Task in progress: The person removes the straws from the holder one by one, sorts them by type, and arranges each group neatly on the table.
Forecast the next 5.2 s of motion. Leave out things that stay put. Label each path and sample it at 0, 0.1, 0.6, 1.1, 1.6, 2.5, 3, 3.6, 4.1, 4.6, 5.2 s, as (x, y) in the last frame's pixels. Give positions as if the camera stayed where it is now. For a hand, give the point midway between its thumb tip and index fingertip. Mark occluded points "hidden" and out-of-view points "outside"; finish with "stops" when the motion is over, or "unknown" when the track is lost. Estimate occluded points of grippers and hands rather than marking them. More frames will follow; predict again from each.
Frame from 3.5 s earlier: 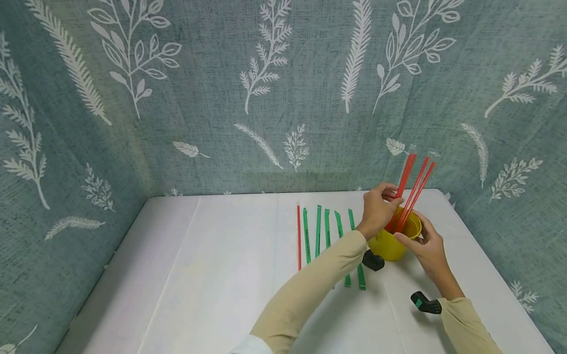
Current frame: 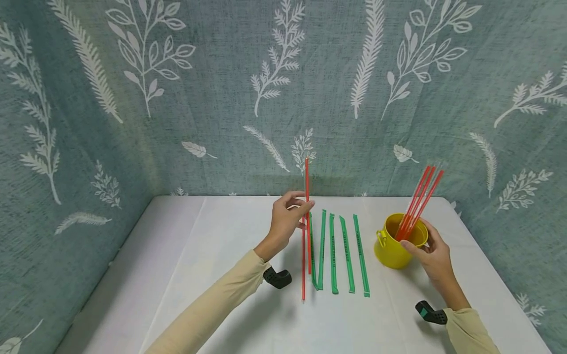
red wrapped straw: (308, 216) (306, 218) (300, 230) (295, 235) (296, 243) (295, 246) (300, 248) stops
left hand: (303, 198) (302, 199) (296, 209) (292, 219) (293, 226) (290, 229) (291, 222) (319, 210) (341, 200) (370, 193) (402, 195)

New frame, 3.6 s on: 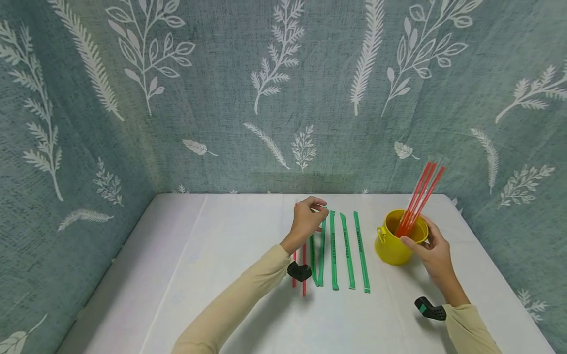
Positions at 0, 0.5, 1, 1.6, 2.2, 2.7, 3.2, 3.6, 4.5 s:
red wrapped straw: (414, 200) (414, 200) (414, 200) (414, 200) (404, 199) (401, 192) (397, 185) (386, 179) (337, 187)
left hand: (319, 207) (341, 197) (370, 190) (403, 192) (398, 195) (393, 189) (389, 178) (375, 169) (325, 173)

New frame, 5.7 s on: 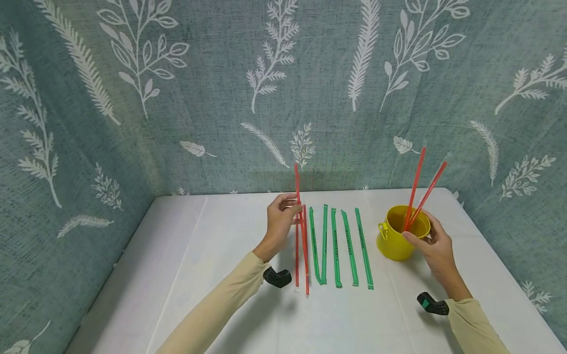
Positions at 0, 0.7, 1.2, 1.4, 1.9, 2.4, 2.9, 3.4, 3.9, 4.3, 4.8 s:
red wrapped straw: (301, 218) (279, 231) (283, 240) stops
left hand: (292, 200) (273, 213) (278, 221) (279, 224) (277, 226) (279, 218) (295, 209) (320, 199) (344, 192) (367, 189) (391, 188)

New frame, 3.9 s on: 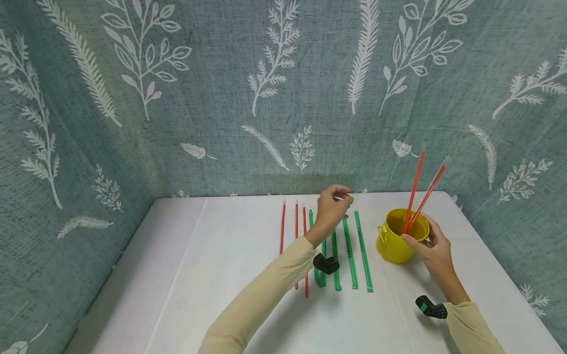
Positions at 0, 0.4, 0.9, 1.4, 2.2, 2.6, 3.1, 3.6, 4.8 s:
red wrapped straw: (413, 192) (413, 192) (413, 192) (413, 192) (415, 198) (411, 195) (399, 186) (384, 179) (338, 200)
left hand: (344, 194) (367, 191) (390, 190) (405, 198) (405, 201) (401, 199) (391, 188) (377, 180) (329, 193)

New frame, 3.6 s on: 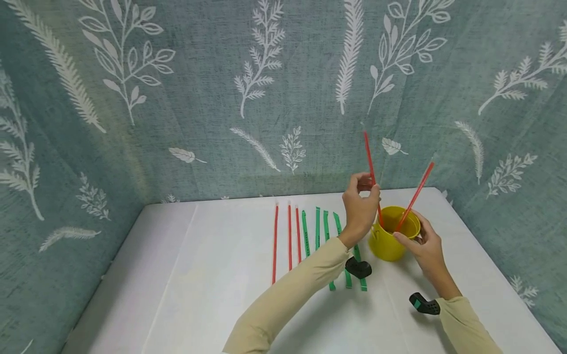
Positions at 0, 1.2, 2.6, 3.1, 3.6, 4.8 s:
red wrapped straw: (373, 178) (327, 202) (259, 234) (253, 242) (254, 249) (255, 254)
left hand: (366, 179) (319, 194) (257, 218) (251, 228) (253, 234) (284, 210)

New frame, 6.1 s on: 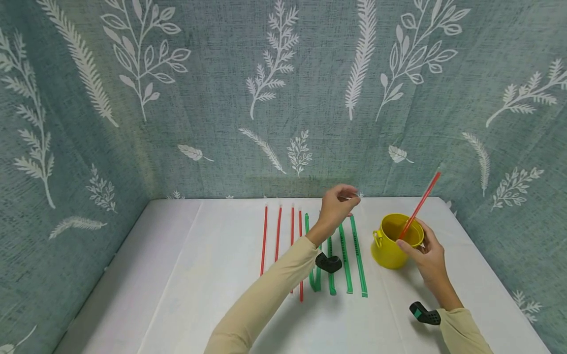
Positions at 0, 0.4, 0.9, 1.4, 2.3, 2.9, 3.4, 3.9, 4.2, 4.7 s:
red wrapped straw: (420, 206) (420, 206) (420, 206) (420, 205) (408, 195) (395, 186) (390, 180) (351, 189) (324, 209) (288, 226)
left hand: (351, 195) (370, 192) (396, 197) (408, 206) (401, 198) (387, 179) (380, 173) (342, 182) (315, 199) (283, 211)

